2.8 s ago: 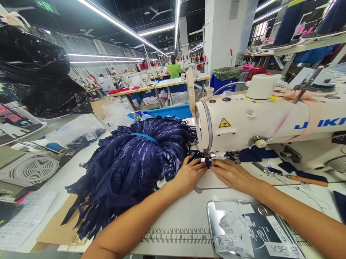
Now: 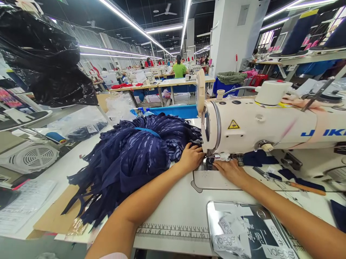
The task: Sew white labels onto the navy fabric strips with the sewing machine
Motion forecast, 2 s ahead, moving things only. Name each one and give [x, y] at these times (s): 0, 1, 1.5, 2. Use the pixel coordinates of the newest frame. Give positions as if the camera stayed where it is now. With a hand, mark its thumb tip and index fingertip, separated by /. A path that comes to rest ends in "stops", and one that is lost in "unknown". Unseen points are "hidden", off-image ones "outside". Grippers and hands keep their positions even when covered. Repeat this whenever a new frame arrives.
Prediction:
left hand: [202, 156]/[203, 157] [203, 157]/[203, 158] [202, 156]/[203, 156] [196, 198]/[197, 191]

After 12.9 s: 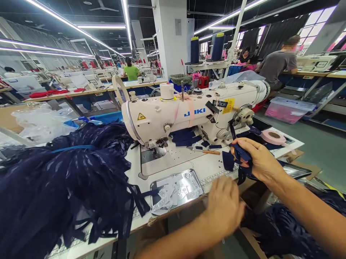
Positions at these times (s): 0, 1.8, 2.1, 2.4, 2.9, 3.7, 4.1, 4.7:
handful of long navy straps: [242, 157] [236, 148] [236, 148] [236, 148] [236, 148] hidden hidden hidden
bunch of short navy tabs: [228, 161] [202, 154] [178, 153] [188, 152] [183, 157] [187, 150] stops
right hand: [235, 142]/[233, 146] [197, 149]/[198, 151] [176, 158]/[177, 160] [186, 150]/[187, 149] [184, 156]/[184, 157] [168, 157]/[169, 157] [161, 160]/[162, 163] [157, 161]/[161, 164]

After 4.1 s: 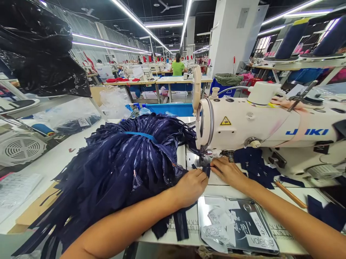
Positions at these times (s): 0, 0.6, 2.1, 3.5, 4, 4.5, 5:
small navy piece with white label: [206, 170] [206, 170] [203, 163] [199, 159] stops
left hand: [205, 185]/[206, 182] [206, 184]/[205, 183] [205, 177]/[205, 173] [194, 169]/[199, 166] [195, 174]/[204, 167] stops
right hand: [212, 166]/[211, 169] [207, 165]/[210, 170] [217, 167]/[205, 165] [209, 169]/[202, 166] stops

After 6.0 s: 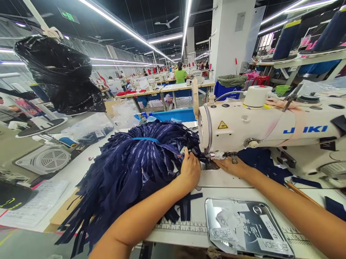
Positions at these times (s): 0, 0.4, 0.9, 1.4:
left hand: [196, 165]/[197, 161] [200, 162]/[202, 159] stops

